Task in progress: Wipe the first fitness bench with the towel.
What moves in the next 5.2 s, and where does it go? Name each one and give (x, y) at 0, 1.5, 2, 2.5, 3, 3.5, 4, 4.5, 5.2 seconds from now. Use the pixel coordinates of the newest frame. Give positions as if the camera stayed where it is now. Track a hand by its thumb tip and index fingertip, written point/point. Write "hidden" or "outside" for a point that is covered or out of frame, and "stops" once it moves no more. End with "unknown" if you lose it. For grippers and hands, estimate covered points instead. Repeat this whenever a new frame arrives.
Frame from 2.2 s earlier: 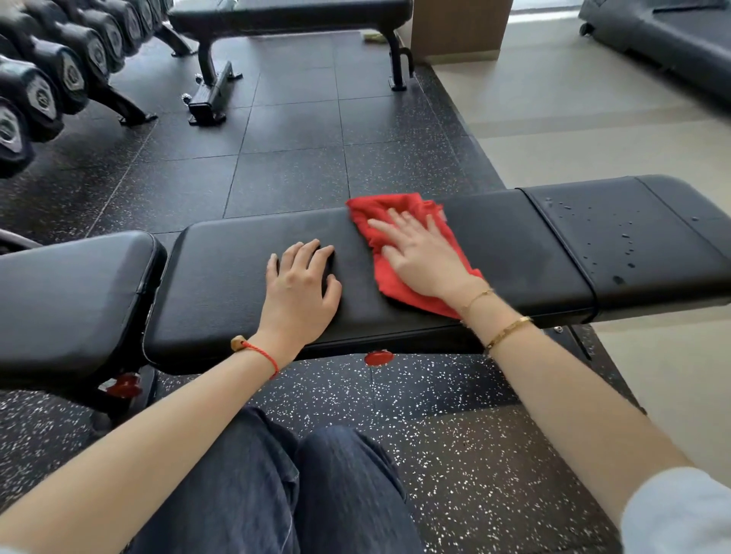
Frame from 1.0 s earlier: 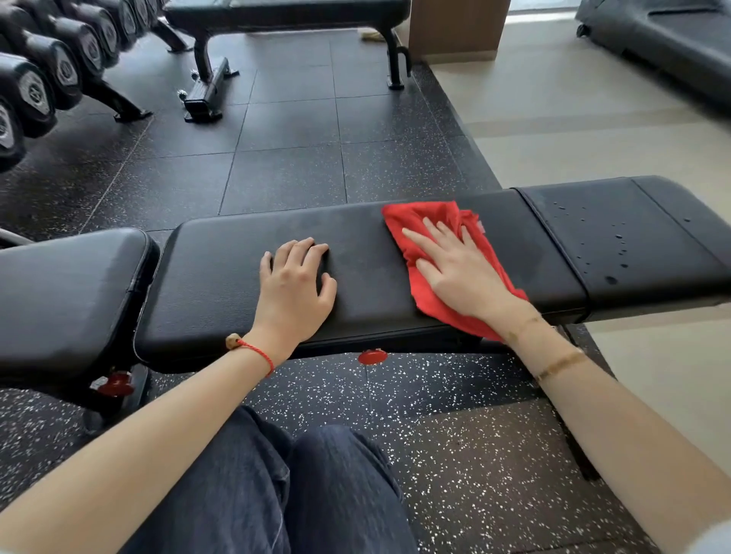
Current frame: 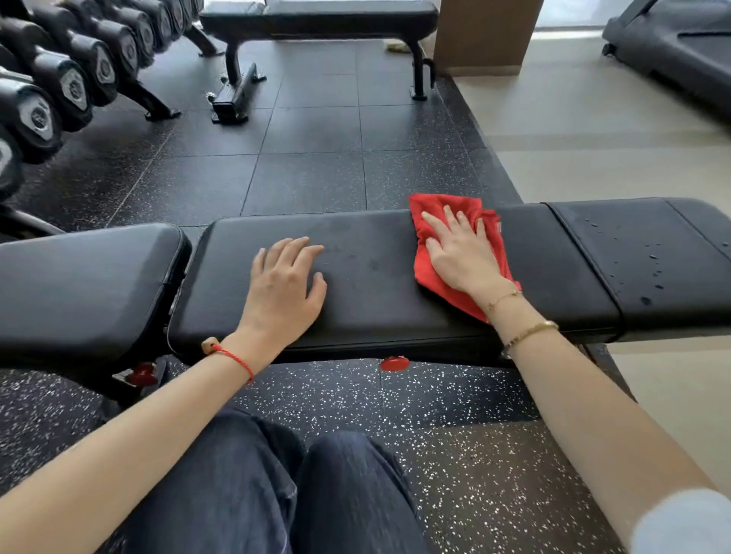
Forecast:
red towel: (459, 251) (442, 276) (438, 273) (611, 302) (625, 288) (611, 256) (603, 238) (636, 244) (689, 244)
left hand: (315, 276)/(317, 250) (264, 288)/(259, 265) (296, 279)/(302, 270) (504, 288)/(501, 269) (545, 266)/(529, 249) (544, 269)/(535, 253) (543, 270)/(533, 254) stops
right hand: (431, 237)/(427, 210) (416, 260)/(416, 229) (411, 260)/(408, 232) (588, 284)/(587, 251) (599, 281)/(585, 246) (584, 248)/(569, 220) (582, 223)/(569, 199) (616, 230)/(603, 202) (671, 227)/(659, 202)

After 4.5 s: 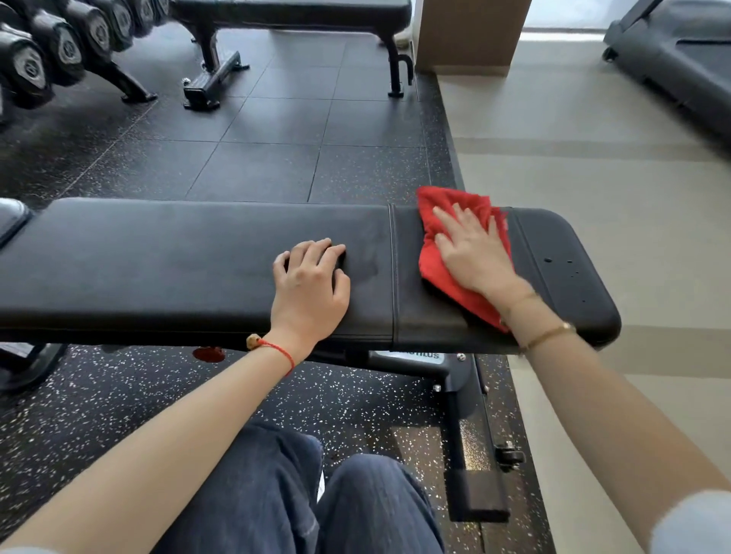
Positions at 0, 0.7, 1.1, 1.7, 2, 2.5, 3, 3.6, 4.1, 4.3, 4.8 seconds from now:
red towel: (464, 251) (519, 256) (561, 301) (499, 304) (487, 241) (474, 271) (417, 308) (425, 313) (506, 277) (549, 299) (521, 296)
right hand: (441, 235)/(438, 206) (498, 236)/(498, 209) (540, 284)/(539, 249) (477, 295)/(466, 259) (459, 225)/(458, 200) (450, 255)/(443, 223) (389, 302)/(378, 269) (396, 312)/(384, 279) (484, 264)/(483, 235) (533, 285)/(530, 255) (478, 284)/(484, 249)

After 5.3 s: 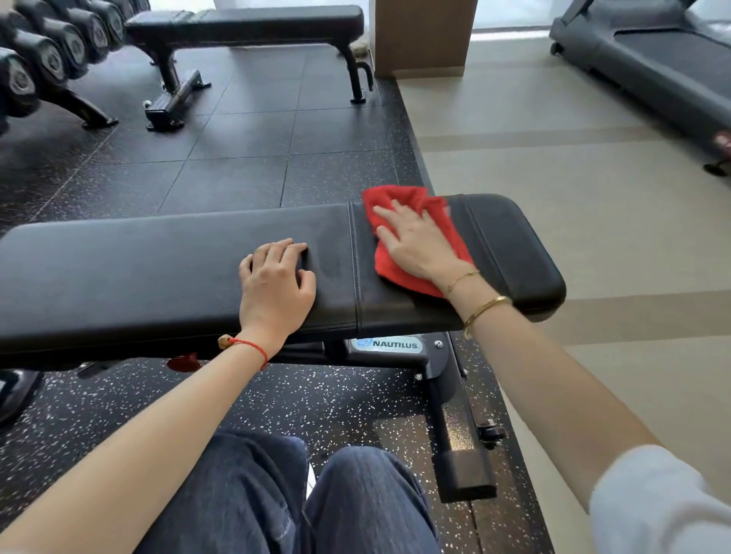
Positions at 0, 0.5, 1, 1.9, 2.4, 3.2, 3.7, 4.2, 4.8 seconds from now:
red towel: (416, 238) (471, 238) (373, 293) (442, 239) (483, 279) (502, 235) (459, 266) (359, 272) (343, 256)
left hand: (301, 271)/(301, 248) (300, 272)/(301, 248) (300, 273)/(298, 250) (299, 271)/(300, 248) (304, 267)/(300, 246) (362, 272)/(359, 245) (334, 275)/(333, 250) (275, 279)/(271, 256) (276, 282)/(271, 257)
right hand: (380, 229)/(377, 208) (440, 222)/(442, 203) (339, 294)/(329, 265) (417, 225)/(414, 204) (461, 269)/(455, 242) (482, 215)/(481, 196) (437, 257)/(426, 231) (327, 267)/(314, 244) (311, 253)/(299, 232)

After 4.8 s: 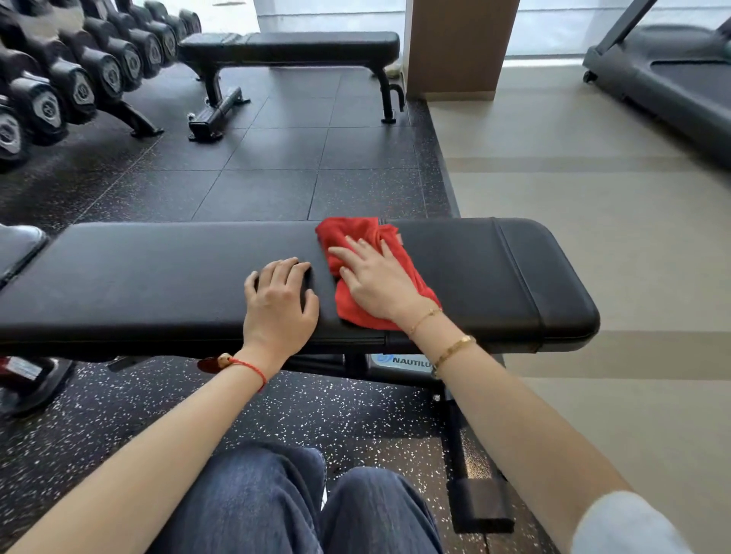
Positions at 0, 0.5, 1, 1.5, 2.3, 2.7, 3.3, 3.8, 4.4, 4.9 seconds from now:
red towel: (373, 272) (438, 261) (507, 277) (552, 282) (503, 263) (408, 293) (354, 294) (398, 262) (448, 262) (527, 275)
left hand: (308, 293)/(304, 269) (308, 294)/(303, 270) (374, 294)/(364, 263) (419, 295)/(408, 267) (380, 291)/(371, 262) (290, 285)/(281, 258) (277, 284)/(272, 262) (279, 286)/(272, 263) (344, 280)/(336, 252) (352, 281)/(345, 254)
right hand: (343, 267)/(333, 246) (411, 249)/(405, 227) (489, 259)/(485, 235) (544, 263)/(541, 240) (478, 242)/(470, 223) (384, 287)/(366, 267) (328, 289)/(312, 267) (369, 253)/(362, 233) (427, 242)/(423, 223) (515, 256)/(511, 237)

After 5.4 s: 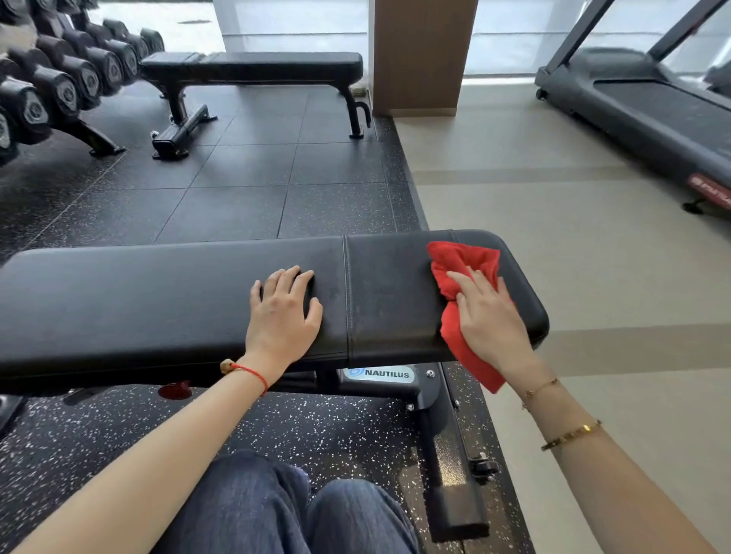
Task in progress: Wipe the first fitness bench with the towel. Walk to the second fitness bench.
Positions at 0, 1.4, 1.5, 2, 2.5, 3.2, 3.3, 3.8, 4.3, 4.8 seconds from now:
red towel: (472, 306) (378, 295) (376, 294) (357, 266) outside hidden hidden hidden outside outside
left hand: (312, 299)/(307, 273) (313, 299)/(307, 272) (313, 298)/(306, 272) (294, 278)/(296, 272) outside unknown
right hand: (464, 293)/(452, 270) (386, 287)/(400, 279) (384, 285)/(395, 277) (363, 246)/(373, 239) outside unknown

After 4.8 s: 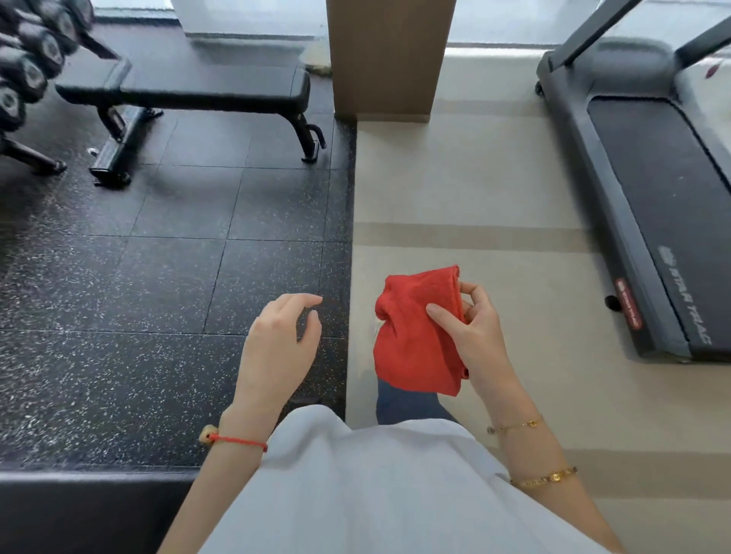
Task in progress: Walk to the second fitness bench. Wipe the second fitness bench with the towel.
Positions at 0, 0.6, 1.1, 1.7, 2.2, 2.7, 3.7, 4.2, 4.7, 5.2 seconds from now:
red towel: (419, 330) (342, 99) (265, 12) outside outside outside (275, 71) (275, 77) (277, 83) (272, 83)
left hand: (310, 316)/(319, 302) (256, 111)/(261, 105) (196, 17)/(201, 16) outside outside outside (243, 69)/(246, 66) (250, 76)/(252, 74) stops
right hand: (428, 303)/(443, 289) (343, 79)/(352, 68) outside outside outside outside (279, 68)/(284, 52) (267, 76)/(268, 64) (272, 81)/(274, 66) (260, 81)/(256, 69)

